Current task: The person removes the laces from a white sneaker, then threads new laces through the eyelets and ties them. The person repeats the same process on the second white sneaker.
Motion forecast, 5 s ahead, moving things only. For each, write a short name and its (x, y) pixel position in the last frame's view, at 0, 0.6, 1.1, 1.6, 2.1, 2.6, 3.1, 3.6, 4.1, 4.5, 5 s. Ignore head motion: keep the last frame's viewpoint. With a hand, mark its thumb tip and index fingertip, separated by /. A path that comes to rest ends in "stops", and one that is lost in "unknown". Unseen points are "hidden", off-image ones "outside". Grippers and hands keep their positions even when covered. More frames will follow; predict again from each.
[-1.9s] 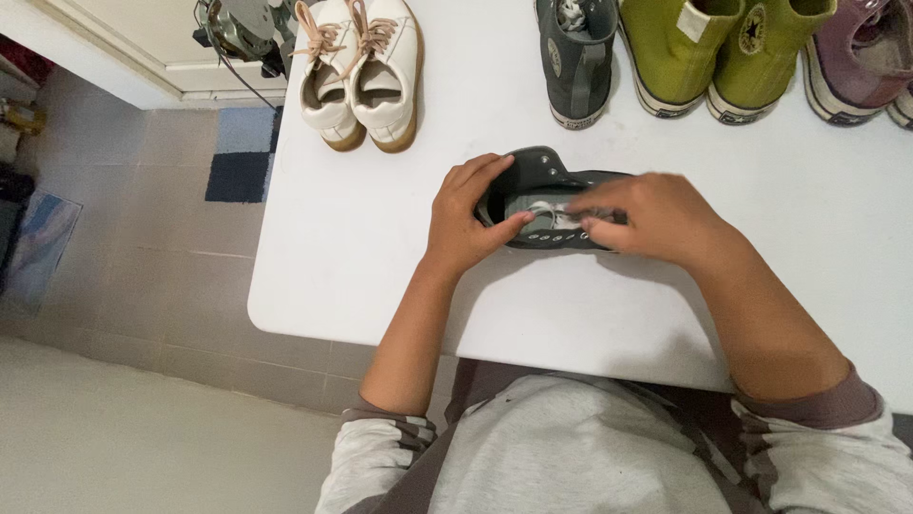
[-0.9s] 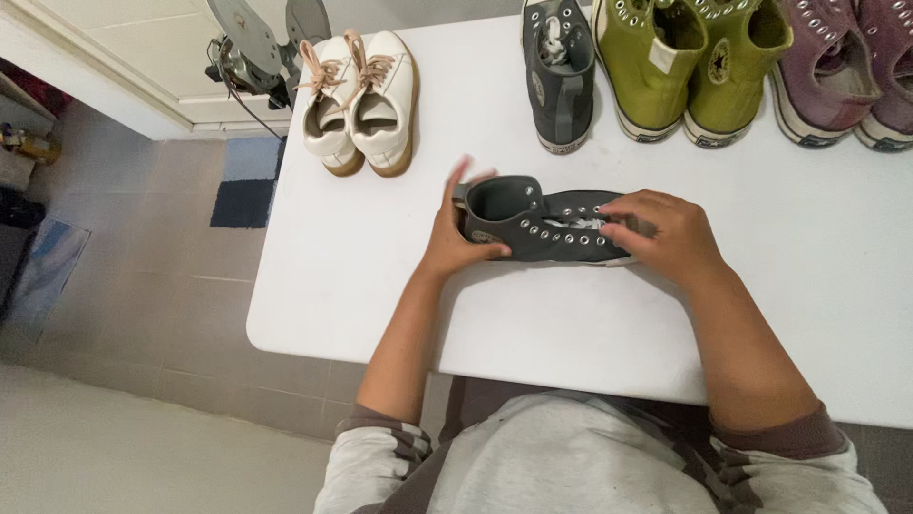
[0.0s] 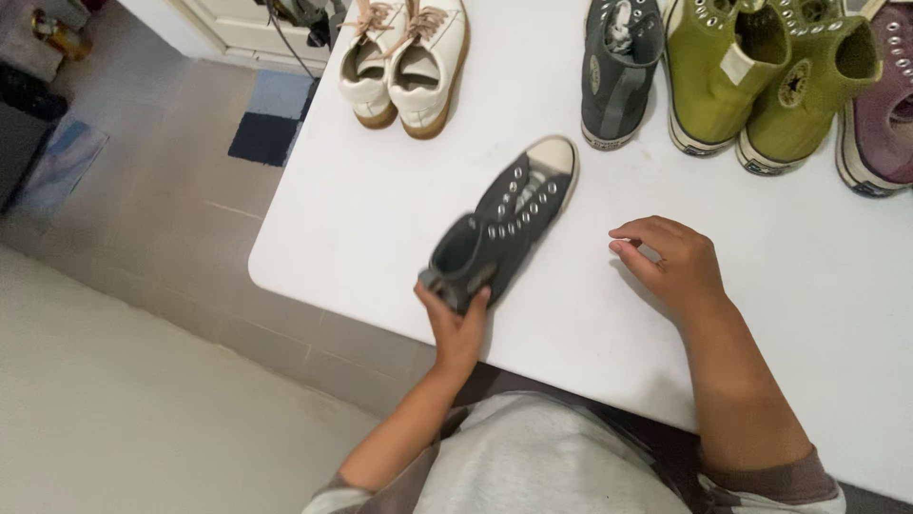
dark gray high-top sneaker: (502, 228) (523, 45) (523, 48) (542, 71) stops
white sneaker with peach laces: (428, 60) (428, 60) (428, 60) (419, 60) (424, 99) (504, 259) (614, 286) (607, 290) (605, 299) (618, 292) (616, 285)
white sneaker with peach laces: (372, 54) (372, 54) (372, 54) (361, 43) (365, 80) (440, 235) (536, 256) (444, 225) (423, 225) stops
peach shoelace: (424, 26) (424, 26) (424, 26) (411, 27) (418, 65) (502, 235) (623, 273) (615, 272) (611, 276) (626, 266) (626, 267)
left hand: (486, 288)/(436, 265) (542, 101)/(487, 80) (525, 110)/(488, 65) (416, 126)/(390, 90) (425, 169)/(397, 141) (498, 360)/(470, 319) (602, 405)/(583, 328) (461, 295)/(434, 291) (455, 283)/(420, 259) (614, 303)/(627, 263) (611, 275)/(610, 267)
right hand: (612, 243)/(616, 234) (582, 250)/(580, 238) (583, 249)/(580, 240) (588, 246)/(586, 237) (597, 244)/(595, 236) (583, 302)/(573, 274) (583, 399)/(620, 358) (571, 390)/(613, 367) (611, 384)/(645, 344) (631, 265)/(644, 248) (640, 268)/(648, 264)

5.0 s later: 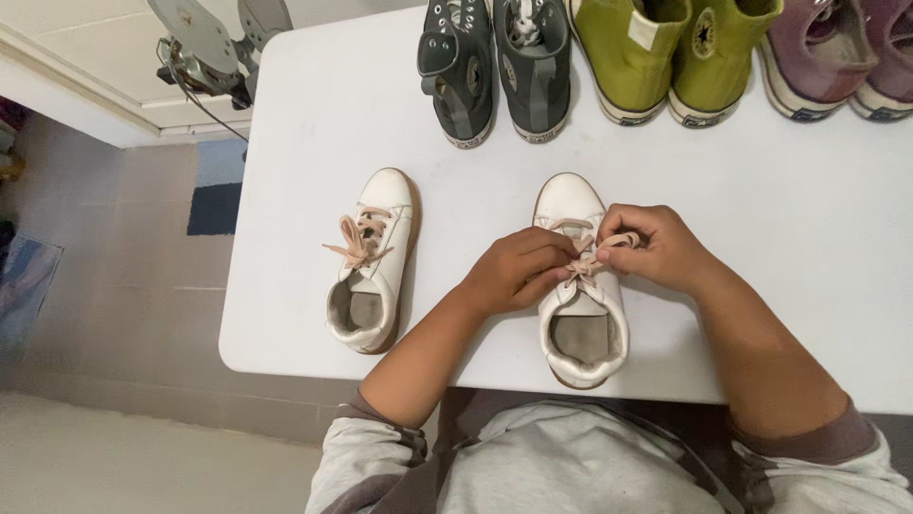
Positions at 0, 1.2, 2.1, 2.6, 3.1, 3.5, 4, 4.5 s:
left hand: (568, 274)/(566, 267) (558, 272)/(544, 269) (455, 207)/(445, 218) (563, 278)/(555, 267) (565, 267)/(563, 237) (557, 279)/(546, 264) (547, 268)/(544, 264) (420, 201)/(419, 203)
right hand: (599, 257)/(606, 251) (572, 291)/(572, 270) (580, 282)/(591, 266) (589, 281)/(597, 265) (580, 288)/(593, 266) (581, 286)/(595, 267) (579, 286)/(596, 269) (585, 277)/(598, 260)

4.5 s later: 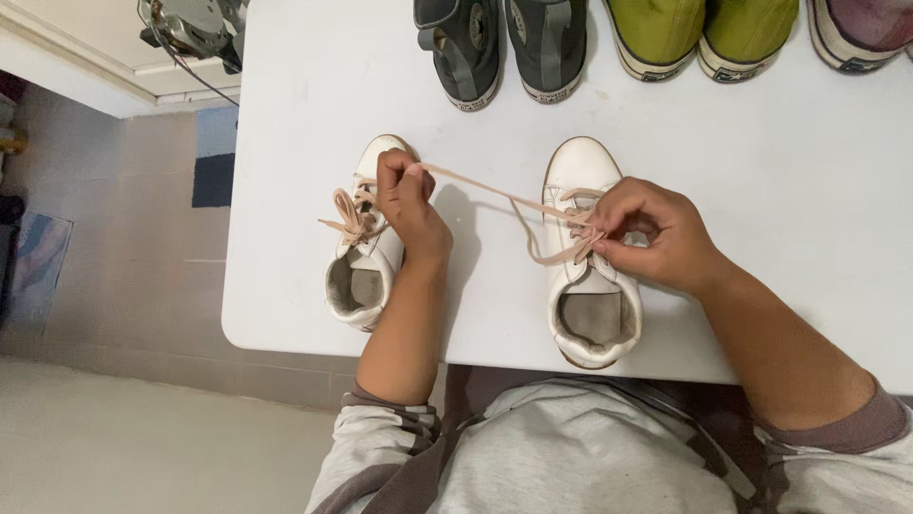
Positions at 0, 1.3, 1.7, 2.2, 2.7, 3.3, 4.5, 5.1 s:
white sneaker with peach laces: (589, 253) (589, 253) (589, 253) (587, 249) (576, 208) (570, 208) (623, 187) (657, 147)
peach shoelace: (581, 231) (585, 224) (587, 223) (584, 223) (576, 178) (572, 165) (622, 168) (651, 154)
left hand: (415, 167)/(414, 170) (407, 155)/(401, 135) (554, 244)/(554, 214) (555, 274)/(550, 248) (539, 216)/(541, 208) (542, 205)/(545, 193) (611, 218)/(629, 220) (603, 174)/(599, 197)
right hand: (596, 247)/(611, 229) (816, 117)/(846, 99) (656, 191)/(668, 172) (615, 269)/(619, 244) (586, 257)/(612, 222) (572, 218)/(592, 209) (604, 216)/(623, 215) (683, 220)/(682, 224)

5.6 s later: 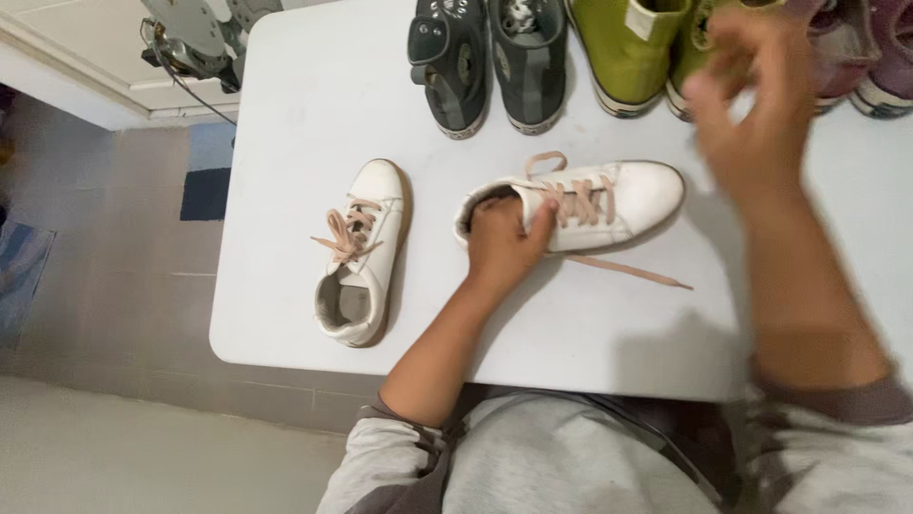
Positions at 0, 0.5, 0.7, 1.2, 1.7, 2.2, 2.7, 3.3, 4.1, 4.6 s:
white sneaker with peach laces: (571, 207) (569, 197) (570, 187) (569, 187) (575, 203) (569, 229) (571, 224) stops
peach shoelace: (578, 201) (582, 196) (582, 185) (581, 184) (588, 199) (568, 232) (561, 226) (562, 223) (573, 228) (566, 223)
left hand: (555, 206)/(541, 215) (561, 209)/(549, 209) (564, 203)/(559, 205) (562, 206)/(556, 205) (565, 212)/(560, 217) (550, 226)/(565, 212) (539, 226)/(555, 213) (535, 205)/(560, 219) (532, 200)/(563, 201) (538, 205)/(565, 203)

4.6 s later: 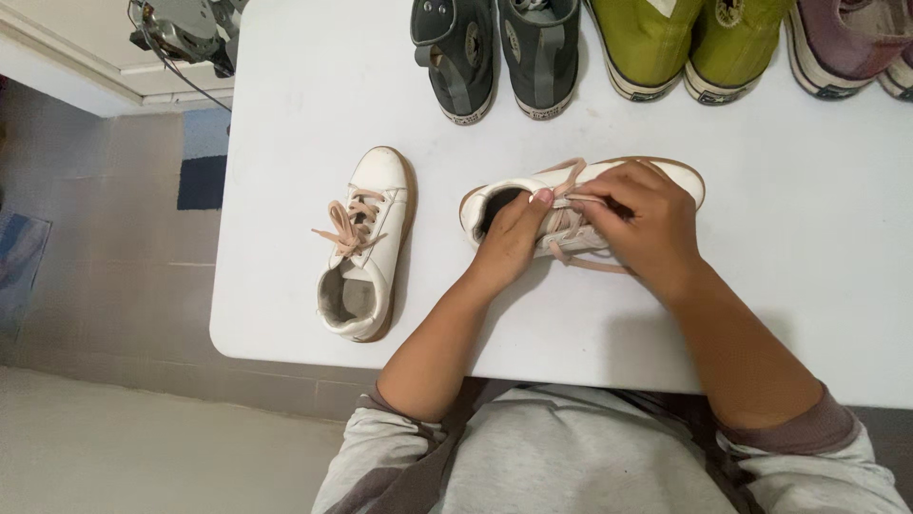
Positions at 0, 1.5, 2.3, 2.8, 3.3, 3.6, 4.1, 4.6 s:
peach shoelace: (573, 208) (574, 212) (572, 210) (602, 201) (603, 207) (567, 184) (583, 200) (570, 193)
left hand: (544, 189)/(572, 188) (542, 187)/(562, 204) (543, 187)/(565, 194) (545, 187)/(562, 204) (542, 186)/(554, 213) (542, 185)/(568, 193) stops
right hand: (576, 202)/(582, 188) (592, 188)/(598, 187) (576, 193)/(582, 187) (700, 132)/(698, 141) (757, 133)/(767, 120) (567, 245)/(572, 225) (591, 238)/(601, 229) (575, 247)/(583, 223)

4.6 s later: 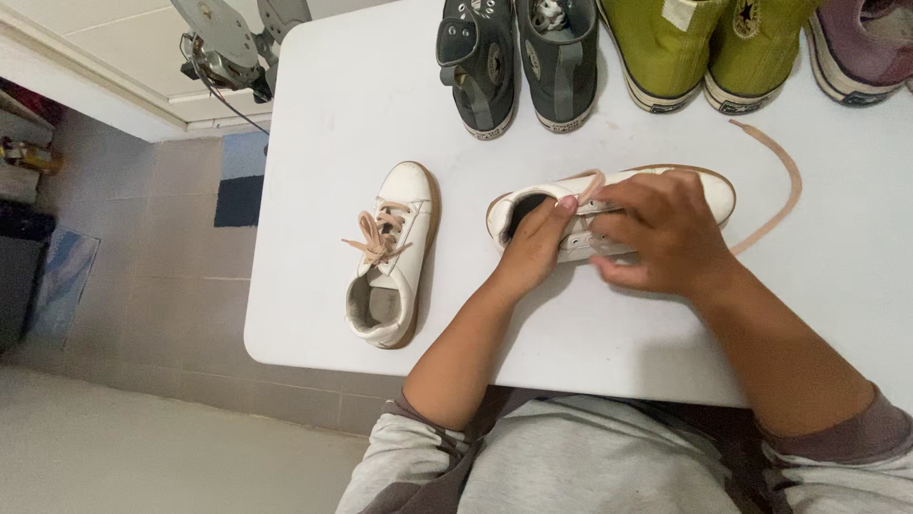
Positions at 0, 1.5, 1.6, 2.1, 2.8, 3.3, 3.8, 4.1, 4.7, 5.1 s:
peach shoelace: (593, 200) (608, 214) (621, 211) (625, 213) (619, 220) (629, 208) (634, 212) (636, 210) (625, 210) (624, 211)
left hand: (570, 197)/(594, 198) (566, 197)/(586, 208) (566, 195)/(583, 208) (568, 195)/(579, 218) (566, 197)/(579, 218) (566, 207)/(579, 219) (564, 199)/(581, 206) stops
right hand: (599, 253)/(607, 229) (604, 244)/(626, 241) (633, 232)/(659, 233) (633, 236)/(650, 206) (615, 278)/(623, 271) (598, 277)/(606, 272) (692, 306)/(723, 297) (677, 229)/(697, 224) (635, 225)/(640, 216) (620, 223)/(637, 202)

